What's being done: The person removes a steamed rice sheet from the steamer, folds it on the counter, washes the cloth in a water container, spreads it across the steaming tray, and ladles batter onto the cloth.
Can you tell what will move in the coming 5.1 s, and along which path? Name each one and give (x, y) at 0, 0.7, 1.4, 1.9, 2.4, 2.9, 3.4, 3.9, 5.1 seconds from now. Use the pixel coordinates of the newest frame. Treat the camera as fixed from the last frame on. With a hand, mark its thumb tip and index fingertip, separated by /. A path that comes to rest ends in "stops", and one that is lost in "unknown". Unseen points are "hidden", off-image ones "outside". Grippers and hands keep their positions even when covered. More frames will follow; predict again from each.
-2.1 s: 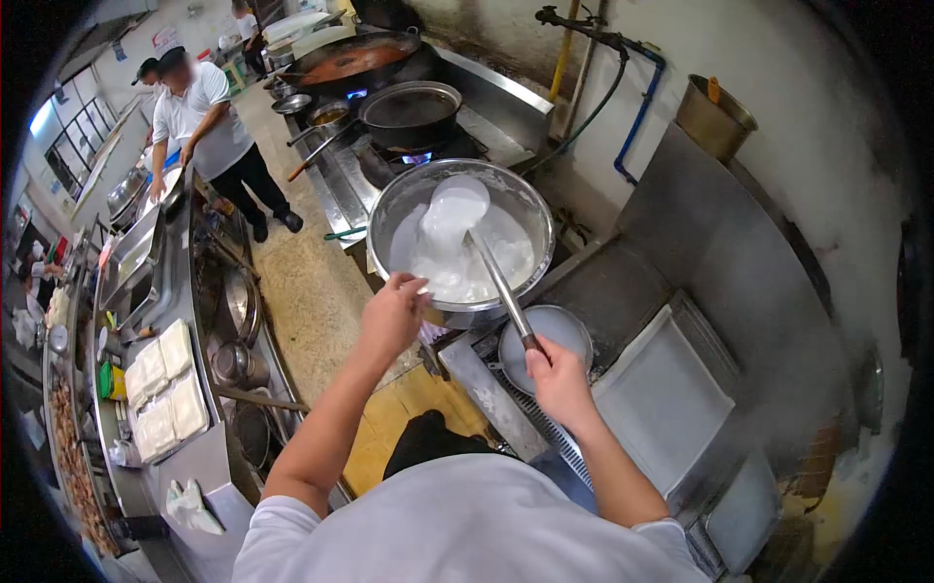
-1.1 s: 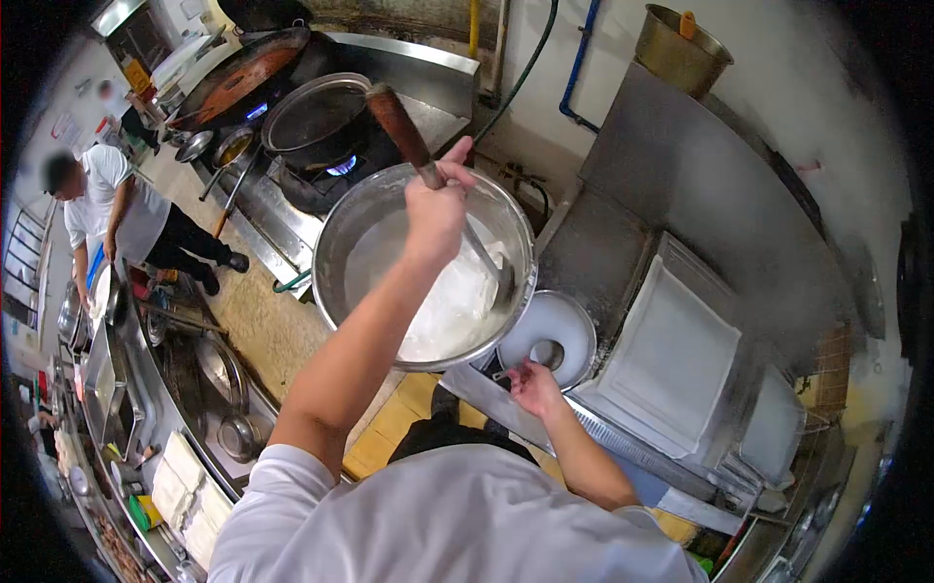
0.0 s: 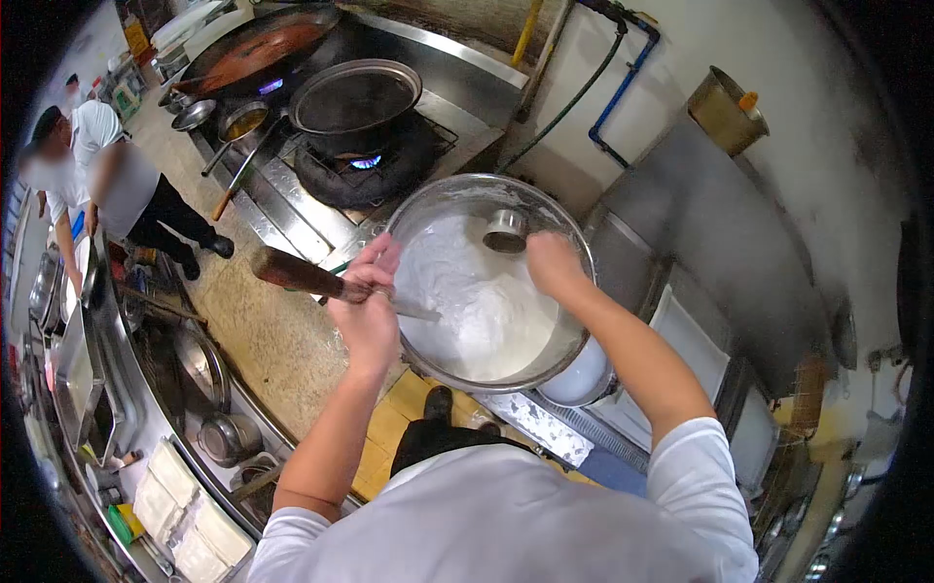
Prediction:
long ladle with wooden handle: (372, 296) (388, 324) (403, 344) stops
small metal measuring cup: (506, 230) (462, 265) (654, 314) (712, 382) (701, 389) (687, 404) (718, 378) (742, 390) (611, 370)
left hand: (386, 283)/(384, 281) (401, 325)/(378, 315) (601, 427)/(598, 419) (654, 439)/(653, 431) (656, 435)/(655, 428) (639, 423)/(639, 417) (644, 422)/(645, 414) (669, 409)/(662, 377) (570, 411)/(572, 396)
right hand: (541, 253)/(538, 252) (494, 281)/(497, 285) (680, 347)/(671, 354) (709, 403)/(707, 408) (692, 408)/(691, 413) (677, 424)/(678, 424) (706, 403)/(709, 394) (721, 421)/(731, 404) (612, 406)/(606, 399)

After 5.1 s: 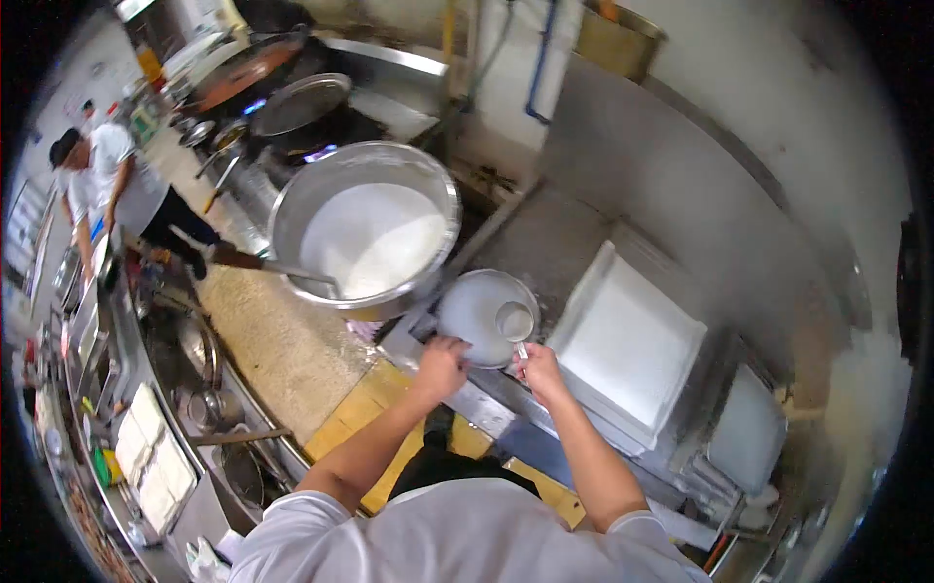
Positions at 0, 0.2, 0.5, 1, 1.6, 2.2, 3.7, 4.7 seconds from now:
small metal measuring cup: (514, 321) (486, 302) (486, 308) (480, 302) stops
stainless steel steamer lid: (212, 542) (212, 542) (212, 542) (212, 542) (212, 542) (226, 562) (574, 459) (636, 325)
crumpled white towel with blue print: (206, 561) (206, 561) (206, 561) (206, 561) (206, 561) (209, 571) (580, 450) (662, 303)
left hand: (467, 364)/(468, 347) (440, 395)/(441, 378) (417, 422)/(416, 406) (396, 460)/(384, 445) (251, 541)/(238, 536) outside (527, 525)/(525, 505) (531, 378)/(534, 362)
right hand: (518, 362)/(510, 353) (485, 337)/(481, 333) (479, 347)/(488, 340) (441, 393)/(450, 383) (250, 528)/(235, 509) (206, 573)/(194, 560) (599, 463)/(619, 446) (674, 304)/(689, 308)

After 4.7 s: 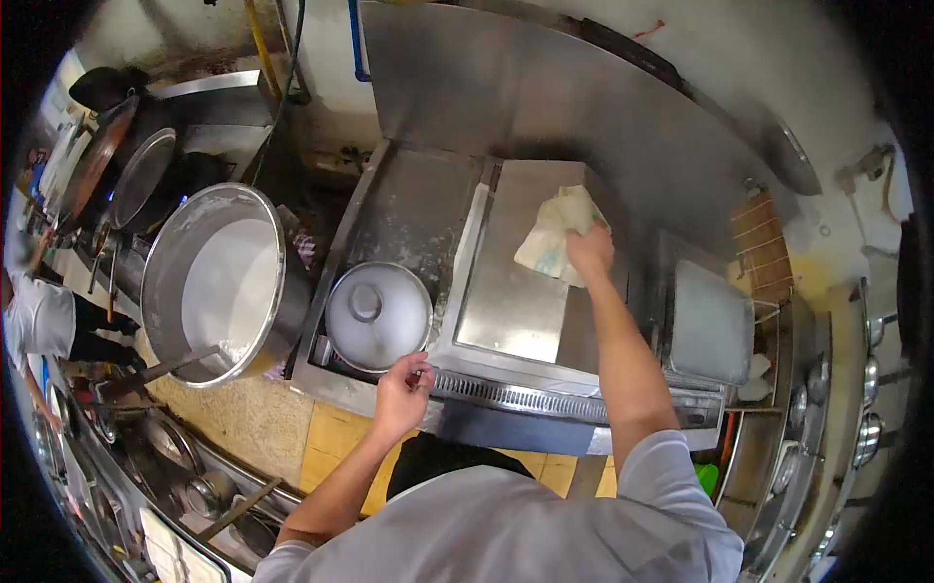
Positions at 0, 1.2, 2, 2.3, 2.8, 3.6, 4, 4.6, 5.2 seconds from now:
thin white steaming cloth: outside outside outside outside outside outside outside (500, 563) (647, 516)
left hand: (428, 376)/(425, 357) (449, 404)/(438, 385) outside/(423, 580) outside outside outside outside outside (737, 535)/(732, 537)
right hand: (571, 232)/(592, 228) (535, 313)/(546, 291) (452, 581)/(441, 570) outside outside outside outside (559, 538)/(558, 538) (675, 517)/(665, 511)

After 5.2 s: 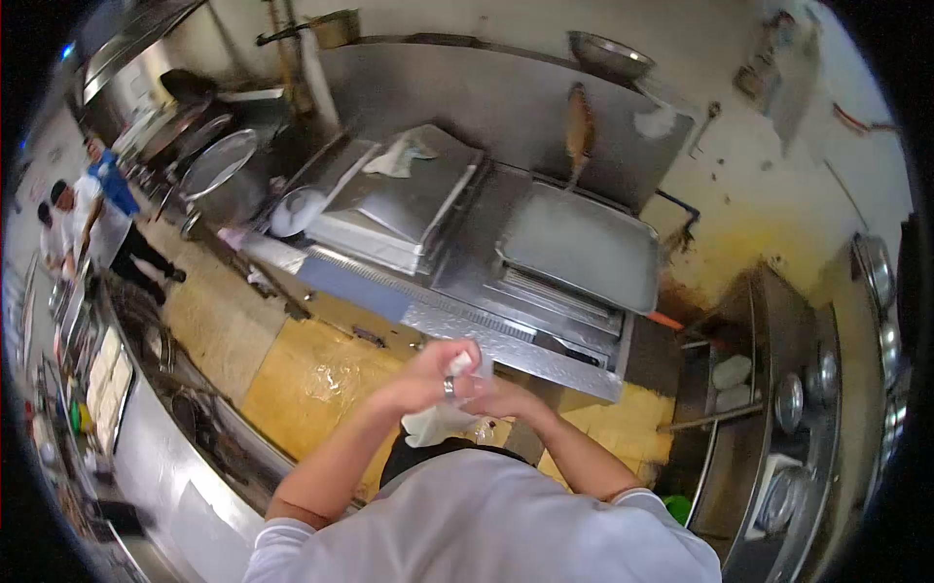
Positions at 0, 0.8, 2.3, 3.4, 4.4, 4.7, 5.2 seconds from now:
thin white steaming cloth: (442, 408) (590, 211) (545, 205) (556, 249) (531, 202) (562, 233) (562, 239)
left hand: (482, 386)/(465, 378) (524, 212)/(528, 208) (507, 145)/(517, 135) (523, 231)/(522, 230) (500, 139)/(508, 125) (559, 188)/(572, 179) (522, 209)/(512, 197)
right hand: (466, 408)/(454, 394) (610, 262)/(616, 246) (604, 248)/(599, 241) (608, 262)/(606, 259) (595, 244)/(591, 241) (571, 214)/(561, 206) (619, 220)/(620, 220)

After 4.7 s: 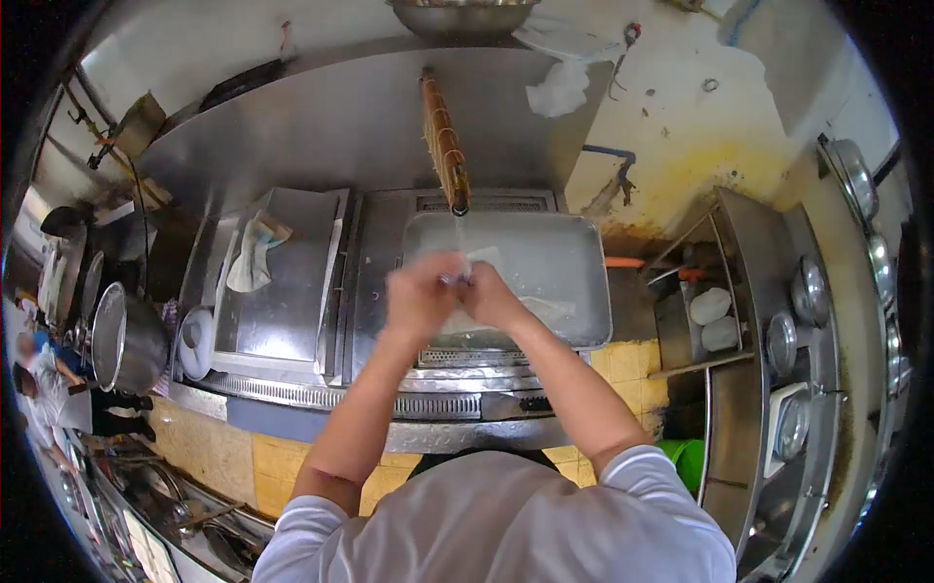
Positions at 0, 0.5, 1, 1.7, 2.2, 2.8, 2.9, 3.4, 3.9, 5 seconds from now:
thin white steaming cloth: (464, 318) (470, 308) (461, 308) (459, 307) (439, 301) (442, 308) (443, 312) (426, 292) (472, 322) (453, 314)
left hand: (435, 281)/(449, 259) (407, 282)/(391, 268) (450, 251)/(458, 235) (456, 249)/(451, 242) (370, 247)/(371, 237) (344, 270)/(344, 277) (354, 274)/(355, 281) (369, 225)/(368, 227) (437, 269)/(432, 264) (485, 254)/(496, 242)
right hand: (467, 290)/(451, 280) (539, 276)/(539, 270) (452, 265)/(444, 258) (461, 267)/(455, 271) (507, 297)/(505, 295) (542, 283)/(536, 289) (533, 277)/(529, 279) (471, 298)/(469, 299) (522, 296)/(528, 288) (479, 259)/(471, 243)

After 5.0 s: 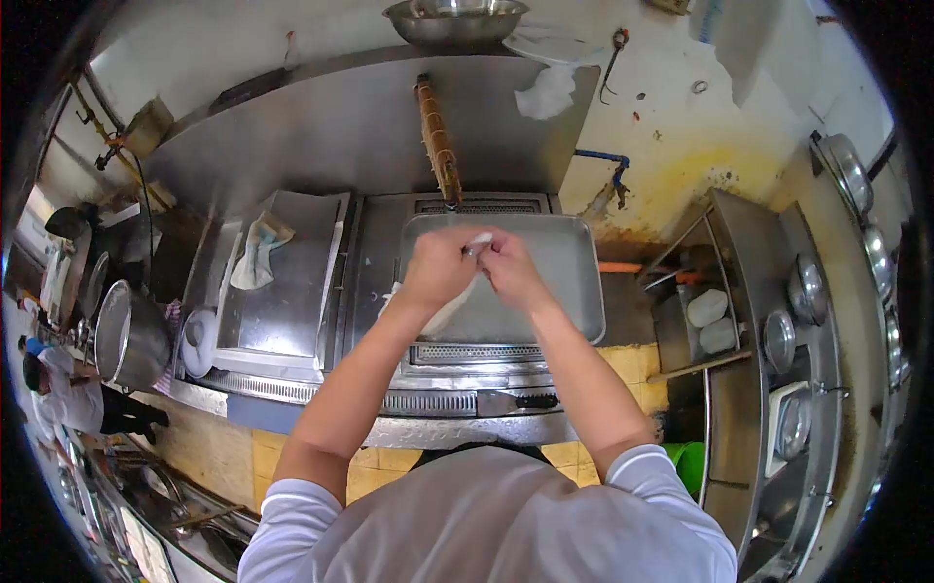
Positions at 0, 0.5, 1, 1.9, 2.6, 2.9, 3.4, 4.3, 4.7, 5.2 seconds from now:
thin white steaming cloth: (445, 303) (465, 284) (467, 283) (438, 285) (463, 312) (446, 294) (509, 278) (496, 279) (500, 265) (490, 270)
left hand: (475, 245)/(485, 234) (394, 212)/(395, 209) (390, 245)/(398, 233) (339, 253)/(351, 233) (414, 267)/(427, 251) (376, 239)/(379, 229) (488, 294)/(485, 298) (380, 228)/(389, 234) (456, 305)/(459, 285) (472, 291)/(459, 286)
right hand: (470, 251)/(462, 237) (540, 275)/(535, 264) (528, 283)/(519, 274) (518, 283)/(512, 279) (475, 261)/(464, 248) (527, 297)/(523, 290) (540, 215)/(538, 224) (611, 241)/(603, 248) (553, 312)/(544, 291) (496, 225)/(520, 190)

